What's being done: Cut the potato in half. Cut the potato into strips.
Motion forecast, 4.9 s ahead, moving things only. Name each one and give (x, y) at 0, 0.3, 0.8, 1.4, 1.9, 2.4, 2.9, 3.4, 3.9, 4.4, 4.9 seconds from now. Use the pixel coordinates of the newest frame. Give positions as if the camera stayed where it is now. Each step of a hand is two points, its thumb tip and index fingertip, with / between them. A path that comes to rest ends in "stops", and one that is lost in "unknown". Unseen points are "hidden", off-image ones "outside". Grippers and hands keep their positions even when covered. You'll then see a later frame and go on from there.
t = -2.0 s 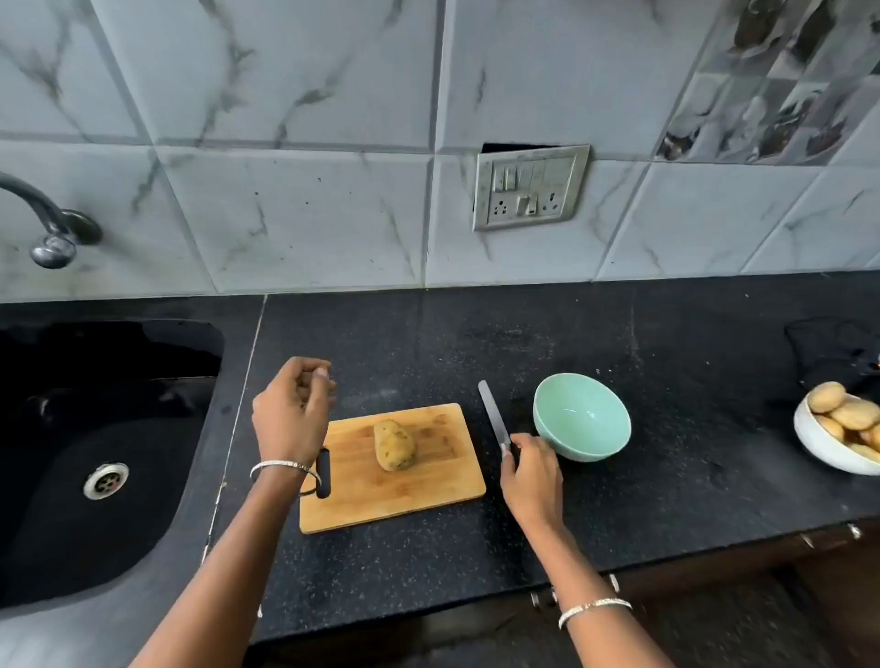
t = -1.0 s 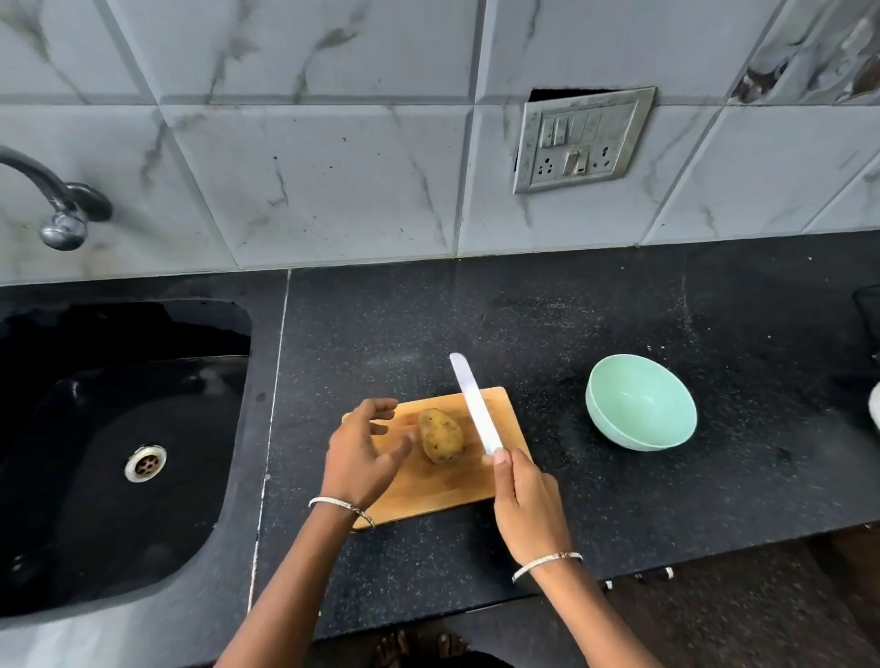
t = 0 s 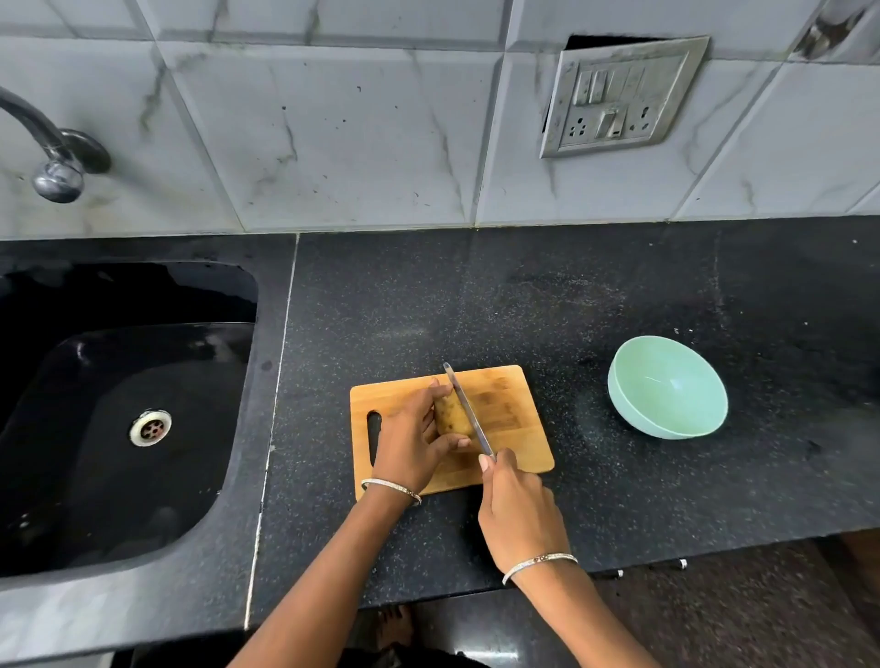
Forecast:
knife with black handle: (481, 437) (479, 421) (480, 426) (472, 440) (463, 446) (510, 463) (480, 392) (484, 389) (530, 362) (485, 385) (486, 414)
potato / potato half: (455, 416) (458, 409) (457, 406) (454, 407) (449, 411) (437, 418) (434, 422) (422, 404) (412, 415) (440, 416) (448, 419)
potato half: hidden hidden hidden hidden hidden (457, 411) (459, 410) (464, 399) (507, 388) (489, 403) (497, 401)
left hand: (467, 443)/(450, 389) (469, 436)/(453, 385) (467, 431)/(450, 383) (461, 432)/(443, 381) (455, 443)/(439, 385) (451, 447)/(432, 393) (456, 455)/(425, 397) (430, 445)/(424, 387) (425, 449)/(410, 395) (445, 432)/(427, 394) (474, 439)/(435, 390)
right hand: (484, 454)/(490, 466) (479, 434)/(486, 445) (480, 443)/(484, 463) (470, 450)/(477, 466) (461, 455)/(469, 462) (515, 475)/(526, 504) (452, 416)/(483, 423) (462, 402)/(466, 405) (502, 395)/(519, 403) (475, 410)/(494, 381) (494, 428)/(485, 453)

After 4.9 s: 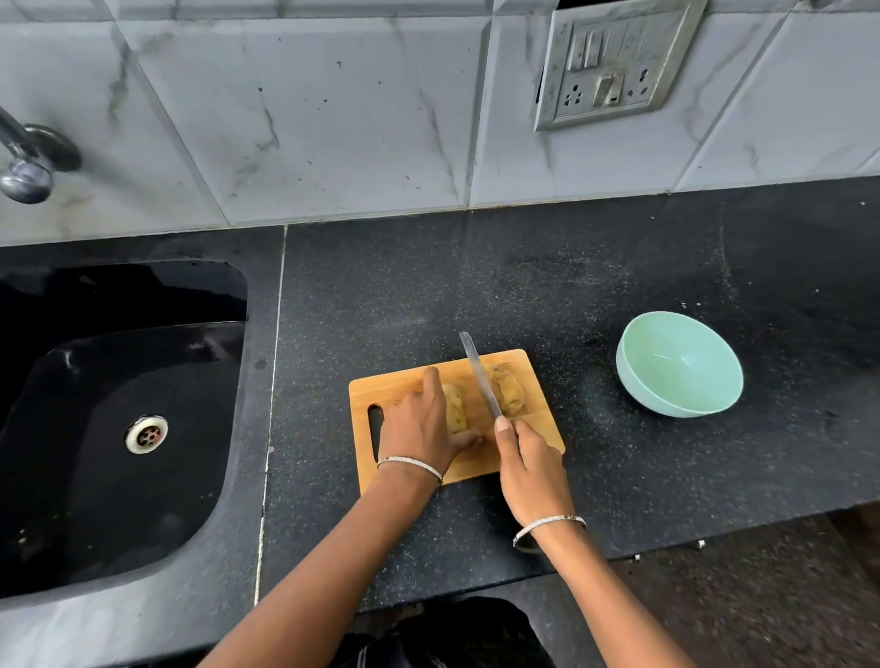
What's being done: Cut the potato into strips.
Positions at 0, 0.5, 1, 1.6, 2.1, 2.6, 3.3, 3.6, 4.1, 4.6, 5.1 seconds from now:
knife with black handle: (492, 404) (488, 425) (486, 430) (486, 439) (487, 444) (501, 471) (537, 465) (489, 435) (483, 438) (479, 437) (491, 463)
left hand: (481, 430)/(437, 381) (471, 442)/(458, 383) (470, 443)/(455, 397) (472, 442)/(457, 396) (473, 441)/(459, 402) (472, 442)/(455, 406) (477, 442)/(459, 408) (465, 439)/(454, 400) stops
right hand: (502, 418)/(492, 444) (497, 438)/(496, 466) (496, 445)/(503, 469) (493, 455)/(495, 480) (491, 460)/(497, 482) (509, 491)/(518, 516) (555, 475)/(559, 501) (500, 449)/(501, 470) (490, 452)/(496, 468) (481, 449)/(487, 461) (502, 478)/(508, 491)

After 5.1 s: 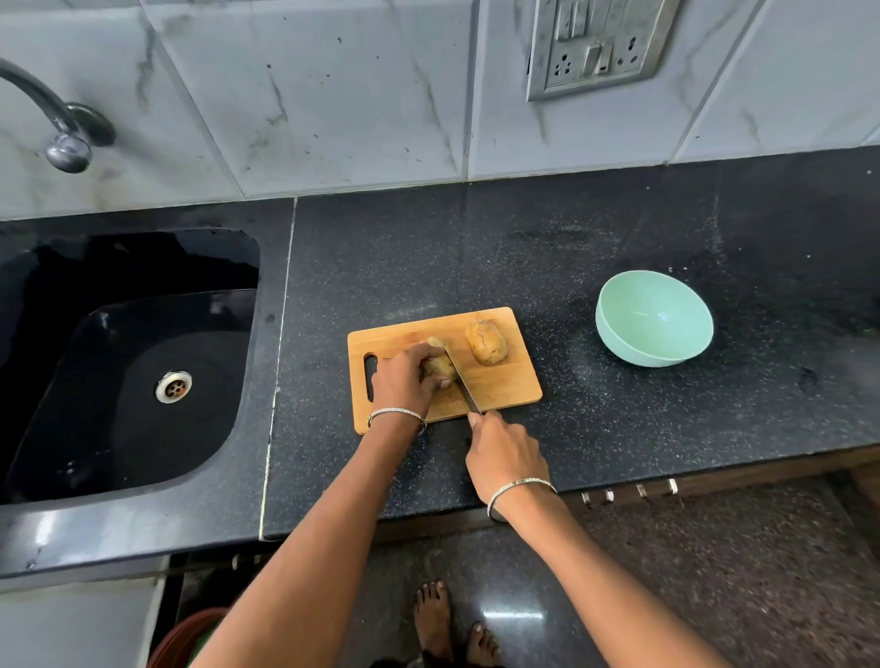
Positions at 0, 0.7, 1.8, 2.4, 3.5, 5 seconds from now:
knife with black handle: (469, 399) (453, 373) (464, 406) (458, 382) (457, 390) (438, 378)
left hand: (446, 377)/(441, 348) (441, 378)/(438, 354) (435, 380)/(435, 356) (439, 375)/(432, 356) (440, 380)/(433, 355) (423, 381)/(427, 358)
right hand: (476, 410)/(484, 426) (453, 383)/(463, 395) (469, 416)/(482, 427) (462, 390)/(473, 410) (458, 401)/(471, 415) (435, 389)/(451, 398)

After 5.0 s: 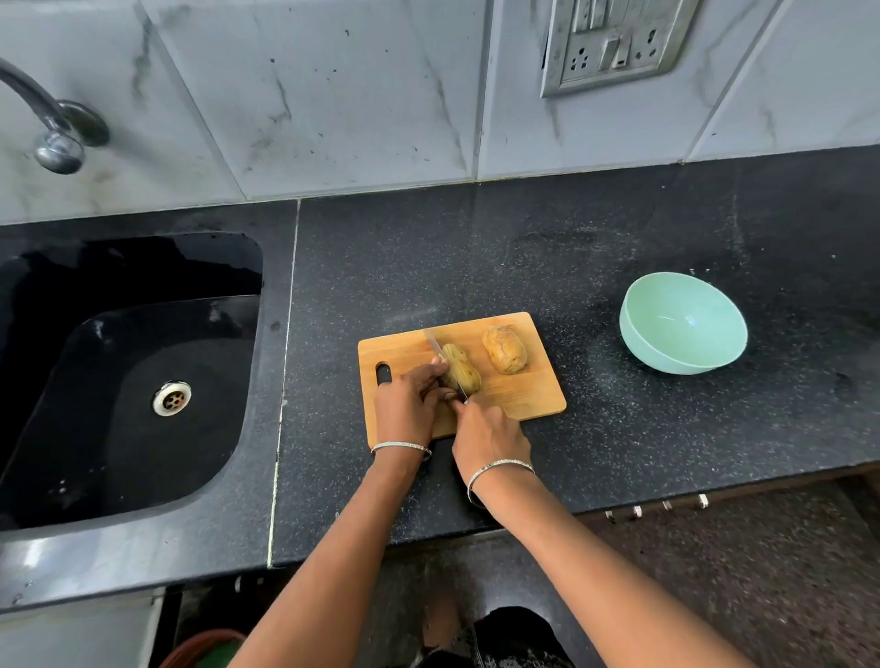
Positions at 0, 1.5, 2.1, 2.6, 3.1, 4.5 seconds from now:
knife with black handle: (458, 386) (460, 391) (465, 401) (462, 401) (461, 402) (523, 380)
left hand: (440, 389)/(444, 365) (442, 383)/(443, 368) (445, 387)/(439, 373) (443, 384)/(438, 372) (440, 384)/(441, 370) (443, 370)/(486, 356)
right hand: (456, 398)/(472, 408) (461, 404)/(473, 412) (468, 414)/(484, 422) (466, 417)/(482, 422) (467, 417)/(479, 422) (530, 393)/(532, 419)

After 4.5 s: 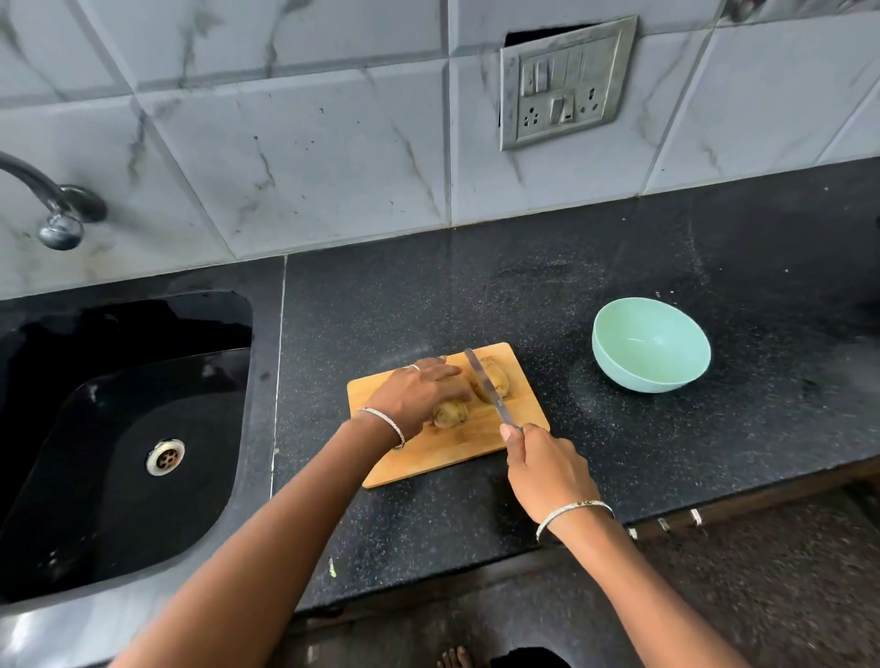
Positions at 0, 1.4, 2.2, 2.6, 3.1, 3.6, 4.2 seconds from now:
knife with black handle: (502, 409) (483, 403) (487, 411) (487, 416) (476, 411) (484, 432) (484, 423)
left hand: (428, 406)/(469, 390) (465, 414)/(457, 386) (465, 409)/(454, 387) stops
right hand: (509, 421)/(515, 447) (490, 415)/(504, 442) (493, 424)/(503, 448) (494, 426)/(505, 448) (478, 420)/(489, 433) (485, 444)/(498, 447) (488, 434)/(501, 452)

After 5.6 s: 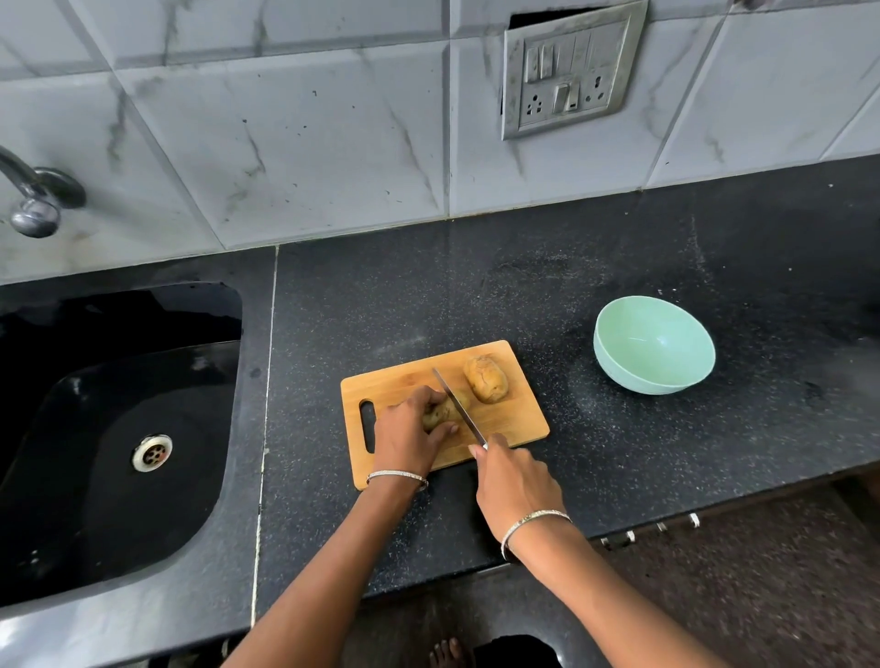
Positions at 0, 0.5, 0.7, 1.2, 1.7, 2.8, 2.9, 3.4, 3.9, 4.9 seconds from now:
knife with black handle: (472, 426) (475, 441) (474, 441) (473, 423) (474, 428) (552, 399) (545, 376) (511, 388) (501, 399) (494, 428)
left hand: (455, 424)/(443, 398) (455, 421)/(442, 398) (456, 425)/(443, 401) (453, 427)/(438, 396) (463, 423)/(473, 384) (468, 420)/(460, 387) (468, 417)/(460, 387) (464, 406)/(462, 380) (470, 414)/(462, 390) (470, 403)/(459, 388)
right hand: (476, 440)/(491, 449) (474, 454)/(489, 459) (474, 453)/(488, 463) (477, 438)/(489, 454) (475, 438)/(489, 456) (565, 406)/(572, 444) (551, 387)/(552, 422) (516, 396)/(514, 428) (505, 410)/(511, 437) (494, 440)/(509, 460)

